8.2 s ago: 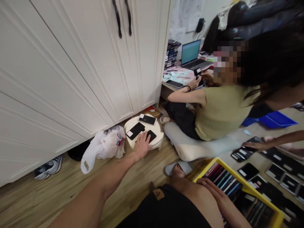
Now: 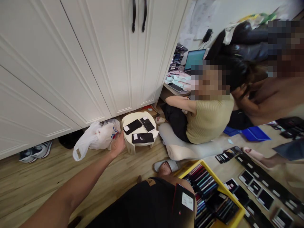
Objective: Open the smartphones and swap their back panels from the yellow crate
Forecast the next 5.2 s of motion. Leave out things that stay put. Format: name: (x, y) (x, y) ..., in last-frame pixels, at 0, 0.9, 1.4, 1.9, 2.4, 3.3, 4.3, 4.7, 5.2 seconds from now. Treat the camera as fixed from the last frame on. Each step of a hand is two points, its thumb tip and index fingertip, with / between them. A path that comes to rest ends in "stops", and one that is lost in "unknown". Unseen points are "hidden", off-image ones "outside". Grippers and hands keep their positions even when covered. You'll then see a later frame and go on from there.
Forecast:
red-edged smartphone with white label: (183, 207) (180, 215) outside outside outside outside outside outside outside
left hand: (124, 139)/(123, 131) (139, 142)/(142, 135) (144, 142)/(145, 135) outside outside outside outside outside outside
right hand: (172, 178)/(175, 165) outside/(180, 217) outside outside outside outside outside outside outside

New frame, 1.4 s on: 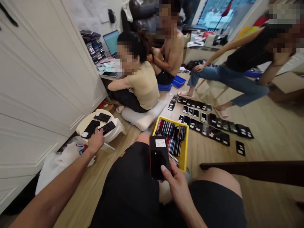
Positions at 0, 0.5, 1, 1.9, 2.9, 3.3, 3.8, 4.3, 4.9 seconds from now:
red-edged smartphone with white label: (159, 157) (163, 158) (162, 160) (159, 158) (154, 169) (156, 168) (155, 168) (150, 158) (152, 157)
left hand: (105, 135)/(104, 129) (164, 153)/(165, 151) (171, 159)/(168, 151) (157, 162)/(154, 164) (155, 156)/(154, 151) (154, 156)/(160, 157) (156, 157)/(160, 159) (152, 146)/(156, 149) (166, 166)/(161, 157)
right hand: (162, 164)/(157, 158) (169, 174)/(164, 161) (168, 179)/(163, 164) (160, 165)/(157, 163) (166, 163)/(157, 161) (169, 165)/(161, 161) (170, 166)/(162, 161) (158, 184)/(152, 179) (157, 183)/(158, 174)

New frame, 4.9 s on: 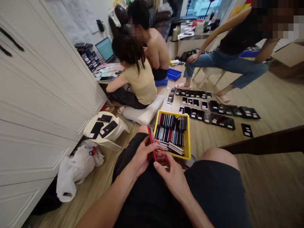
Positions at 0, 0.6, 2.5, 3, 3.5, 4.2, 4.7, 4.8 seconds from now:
red-edged smartphone with white label: (152, 144) (154, 141) (178, 122) hidden hidden hidden hidden hidden
orange smartphone with cracked screen: hidden hidden hidden hidden hidden (171, 139) (174, 161) (173, 164)
left hand: (158, 144)/(156, 140) (158, 140)/(156, 138) (173, 136)/(173, 137) unknown
right hand: (154, 161)/(155, 155) (159, 157)/(156, 153) (175, 128)/(178, 128) (179, 126)/(182, 126) (179, 125)/(181, 127) (175, 154)/(177, 143) (185, 183)/(178, 171) (188, 192)/(177, 175)

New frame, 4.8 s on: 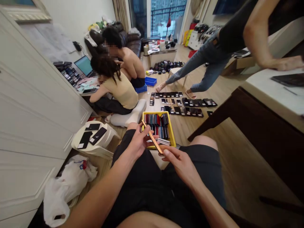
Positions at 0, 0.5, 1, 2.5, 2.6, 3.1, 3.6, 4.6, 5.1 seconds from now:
orange smartphone with cracked screen: (152, 137) (152, 153) (161, 167) (148, 111) (148, 106) (150, 99) (159, 111) (158, 108) (158, 108)
left hand: (150, 125)/(147, 124) (152, 133)/(144, 126) (164, 150)/(149, 128) (149, 113)/(150, 118) (148, 108)/(150, 114) (147, 104)/(149, 110) (158, 115)/(159, 115) (161, 120)/(164, 121) (163, 122)/(165, 122)
right hand: (162, 150)/(158, 146) (160, 163)/(155, 150) (161, 168)/(158, 149) (155, 137)/(153, 151) (154, 131)/(153, 144) (152, 119)/(150, 126) (161, 122)/(162, 124) stops

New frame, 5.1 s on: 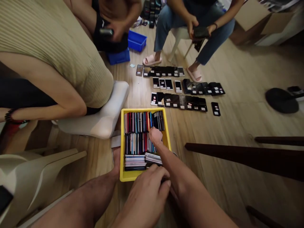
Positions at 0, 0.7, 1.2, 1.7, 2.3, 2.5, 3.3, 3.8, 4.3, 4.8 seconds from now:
left hand: (167, 183)/(172, 184) (165, 181)/(170, 183) (165, 183)/(171, 184) (166, 185)/(171, 182) (166, 185)/(172, 185) (165, 186)/(172, 187) (175, 217)/(169, 208) (140, 213)/(145, 204) unknown
right hand: (150, 131)/(153, 130) (158, 130)/(158, 124) (155, 130)/(157, 126) (155, 124)/(158, 123) (156, 125)/(159, 121) (154, 126)/(157, 124) (142, 147)/(142, 142) (129, 135)/(127, 124) (133, 132)/(127, 123) (134, 130)/(129, 123)

